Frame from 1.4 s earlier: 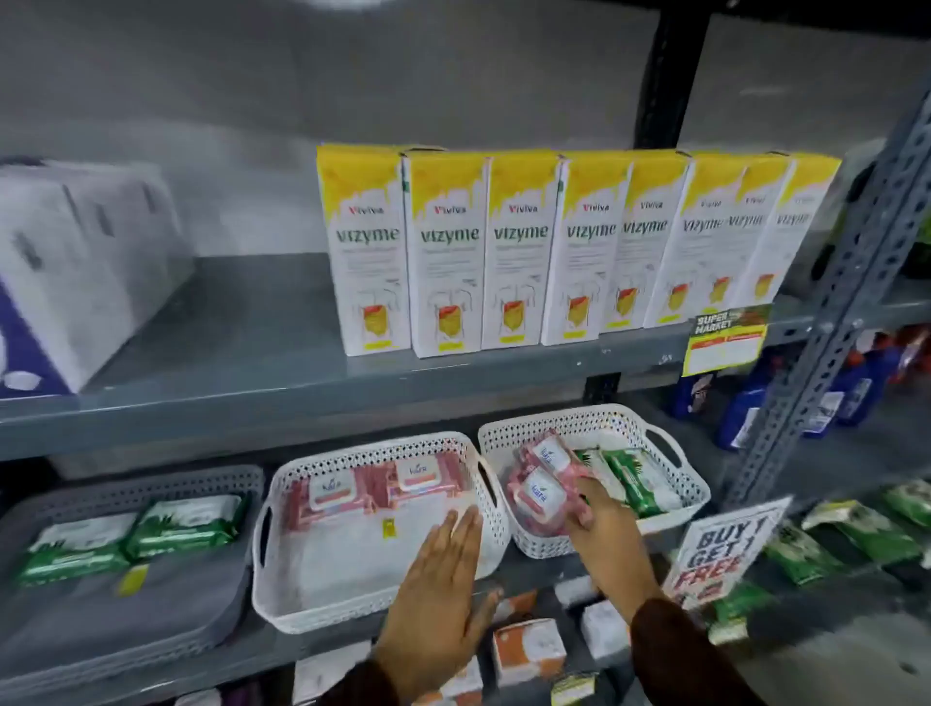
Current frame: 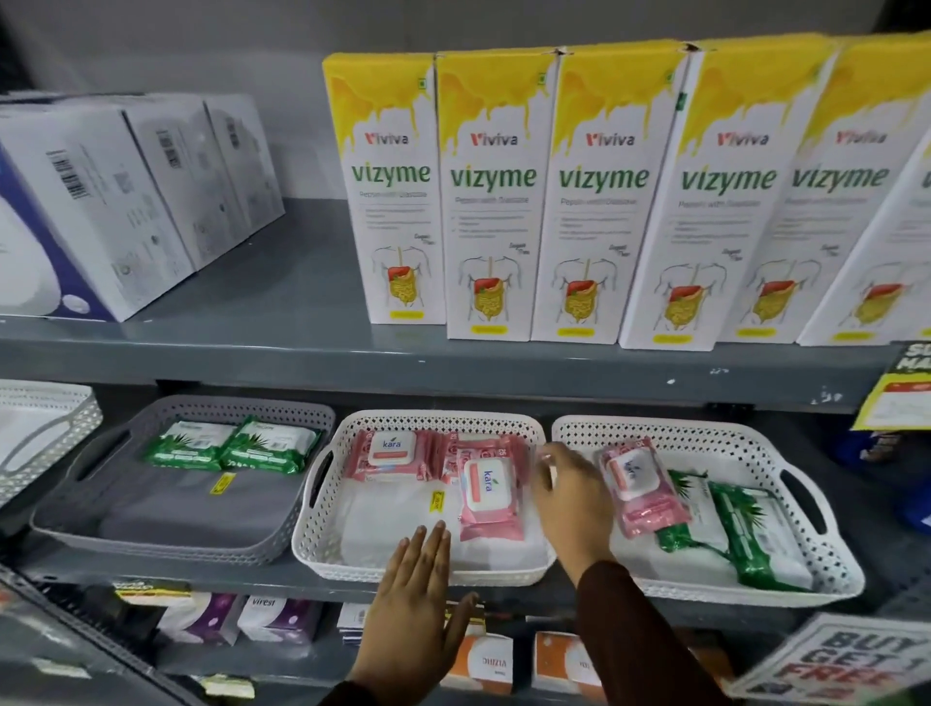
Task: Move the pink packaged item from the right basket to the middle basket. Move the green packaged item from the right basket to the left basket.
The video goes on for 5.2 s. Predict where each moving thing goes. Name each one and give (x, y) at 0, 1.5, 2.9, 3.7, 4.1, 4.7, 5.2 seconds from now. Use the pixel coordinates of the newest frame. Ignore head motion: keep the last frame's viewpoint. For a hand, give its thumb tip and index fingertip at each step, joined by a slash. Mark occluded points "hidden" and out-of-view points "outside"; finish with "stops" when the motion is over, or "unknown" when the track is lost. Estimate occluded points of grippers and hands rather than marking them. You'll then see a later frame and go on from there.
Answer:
pink wipes pack: (640, 486) (469, 488) (489, 491) stops
green wipes pack: (694, 512) (694, 512) (348, 457) (261, 476) stops
green wipes pack: (764, 536) (764, 536) (764, 536) (764, 536) (767, 536) (658, 522) (418, 433)
left hand: (473, 598)/(445, 542) (417, 606)/(420, 549) (250, 570)/(247, 524) (289, 572)/(301, 530) (458, 588)/(456, 552) (490, 596)/(485, 549) (279, 550)/(283, 522)
right hand: (535, 467)/(540, 462) (494, 483)/(493, 464) (328, 498)/(353, 469) (368, 467)/(367, 452) (677, 523)/(713, 520) (636, 551)/(672, 506) (387, 471)/(414, 428)

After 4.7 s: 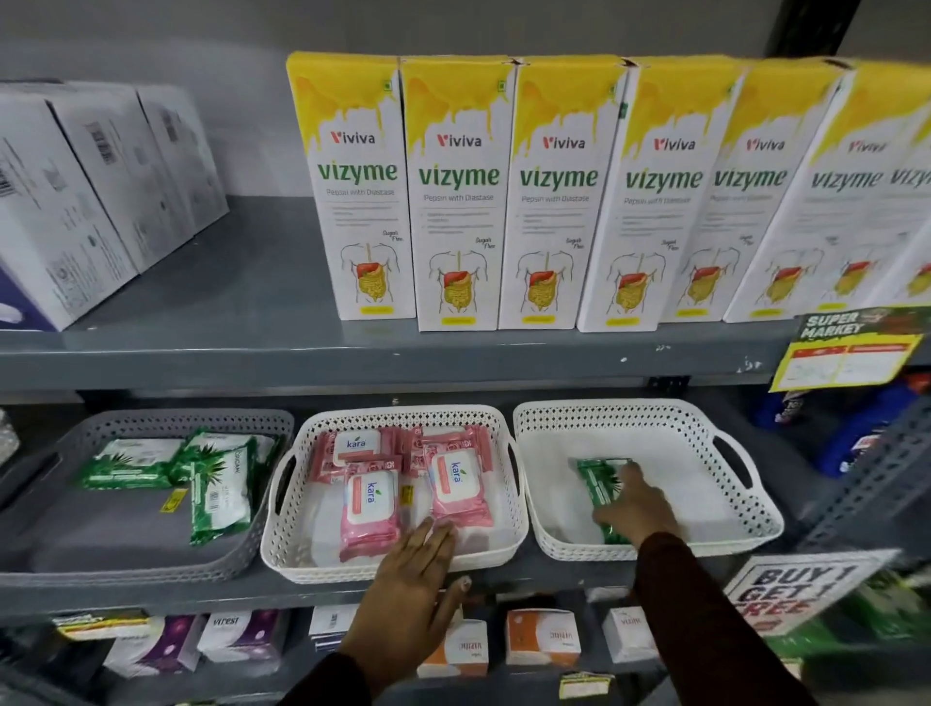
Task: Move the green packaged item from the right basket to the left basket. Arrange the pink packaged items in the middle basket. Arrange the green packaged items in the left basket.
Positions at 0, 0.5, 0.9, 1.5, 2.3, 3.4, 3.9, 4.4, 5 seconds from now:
pink wipes pack: (371, 508) (371, 508) (371, 508) (371, 508) (387, 528) (324, 503) (264, 506) stops
pink wipes pack: (457, 485) (457, 485) (457, 485) (457, 485) (437, 488) (421, 496) stops
green wipes pack: (221, 492) (221, 492) (221, 492) (221, 492) (221, 492) (221, 492) (186, 496) (166, 502) (184, 505)
green wipes pack: (610, 495) (369, 431) (101, 469) (118, 497) (118, 497) (118, 497) (106, 511) (79, 509) (70, 507)
left hand: (464, 579)/(455, 536) (244, 561)/(244, 533) (98, 581)/(100, 549) (235, 531)/(254, 508) (351, 513)/(404, 493) (289, 486)/(304, 467) (94, 527)/(132, 476) (84, 528)/(115, 472) (137, 471)/(147, 438)
right hand: (593, 522)/(622, 477) (354, 470)/(378, 425) (95, 504)/(131, 469) (337, 465)/(346, 452) (439, 516)/(457, 473) (428, 499)/(431, 461) (170, 514)/(210, 482) (193, 526)/(153, 489) (170, 472)/(190, 440)

